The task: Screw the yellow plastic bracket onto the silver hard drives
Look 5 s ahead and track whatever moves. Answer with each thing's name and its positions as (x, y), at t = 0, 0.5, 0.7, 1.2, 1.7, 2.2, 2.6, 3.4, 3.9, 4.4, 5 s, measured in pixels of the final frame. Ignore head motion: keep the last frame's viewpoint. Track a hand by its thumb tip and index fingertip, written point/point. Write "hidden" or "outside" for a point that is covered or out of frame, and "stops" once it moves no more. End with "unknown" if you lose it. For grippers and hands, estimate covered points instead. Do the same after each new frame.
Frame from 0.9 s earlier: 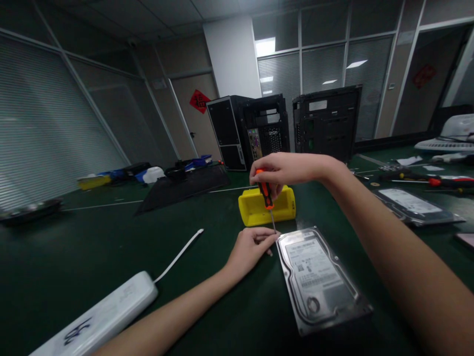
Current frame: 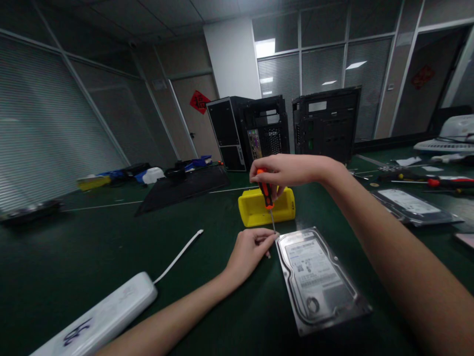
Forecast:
left hand: (279, 236)/(282, 240) (278, 234)/(282, 236) (279, 234)/(282, 237) (279, 234)/(282, 237) (268, 224)/(279, 230) (276, 235)/(279, 230) (276, 236)/(279, 230) (276, 241)/(281, 234) (281, 242)/(282, 238) stops
right hand: (255, 183)/(255, 187) (262, 186)/(254, 186) (260, 187)/(257, 187) (259, 189)/(257, 188) (253, 189)/(260, 186) (253, 193)/(263, 190) (269, 190)/(261, 188) (264, 189)/(263, 190) (253, 192)/(269, 191) (254, 189)/(262, 191) (247, 186)/(258, 191)

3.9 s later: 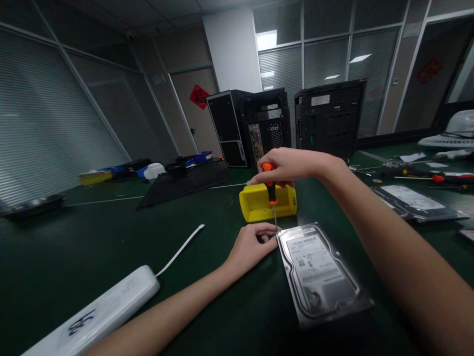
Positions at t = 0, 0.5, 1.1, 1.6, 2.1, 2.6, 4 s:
right hand: (253, 186)/(270, 185) (255, 183)/(263, 185) (248, 180)/(259, 186) (253, 186)/(261, 186) (258, 176)/(259, 187) (251, 186)/(261, 190) (250, 181)/(264, 189)

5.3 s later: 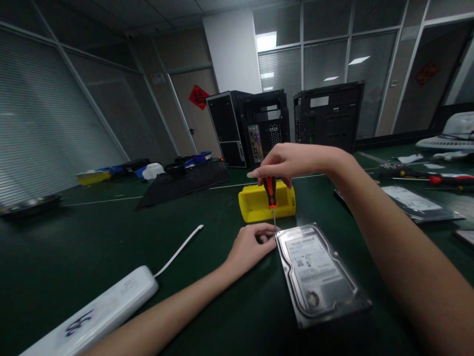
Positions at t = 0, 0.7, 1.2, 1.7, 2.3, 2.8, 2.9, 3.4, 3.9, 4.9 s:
right hand: (253, 179)/(263, 188) (243, 176)/(264, 189) (253, 178)/(257, 189) (248, 179)/(263, 188) (255, 179)/(259, 187) (250, 182)/(262, 186) (250, 182)/(262, 186) (249, 185)/(262, 186) (251, 184)/(257, 185) (250, 181)/(259, 185)

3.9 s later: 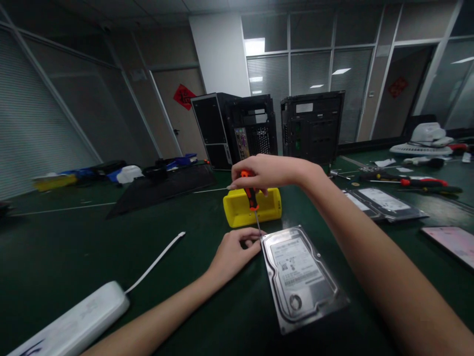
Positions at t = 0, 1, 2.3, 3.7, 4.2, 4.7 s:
right hand: (235, 191)/(241, 191) (234, 188)/(244, 191) (233, 177)/(252, 189) (234, 183)/(250, 190) (243, 183)/(249, 190) (239, 177)/(254, 190)

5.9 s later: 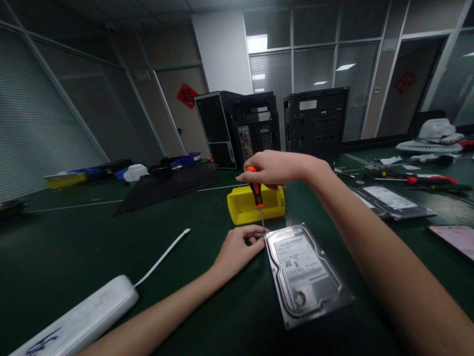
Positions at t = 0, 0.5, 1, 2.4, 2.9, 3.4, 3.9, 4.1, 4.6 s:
right hand: (242, 180)/(256, 186) (240, 184)/(255, 188) (232, 178)/(248, 185) (236, 179)/(248, 188) (234, 186)/(252, 189) (235, 177)/(251, 186) (235, 180)/(251, 189) (234, 183)/(255, 191) (231, 184)/(248, 189)

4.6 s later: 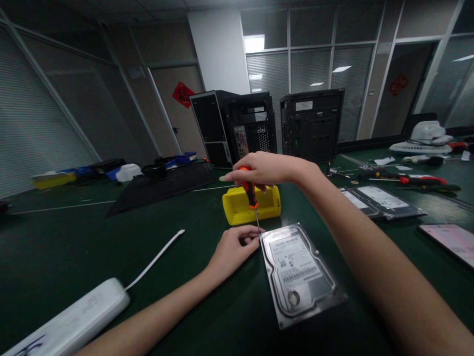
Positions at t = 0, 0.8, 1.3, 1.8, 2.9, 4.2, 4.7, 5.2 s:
right hand: (225, 185)/(243, 190) (228, 182)/(237, 188) (234, 175)/(235, 180) (236, 175)/(239, 188) (238, 176)/(246, 189) (230, 178)/(251, 189) (239, 173)/(249, 186) (233, 175)/(247, 190)

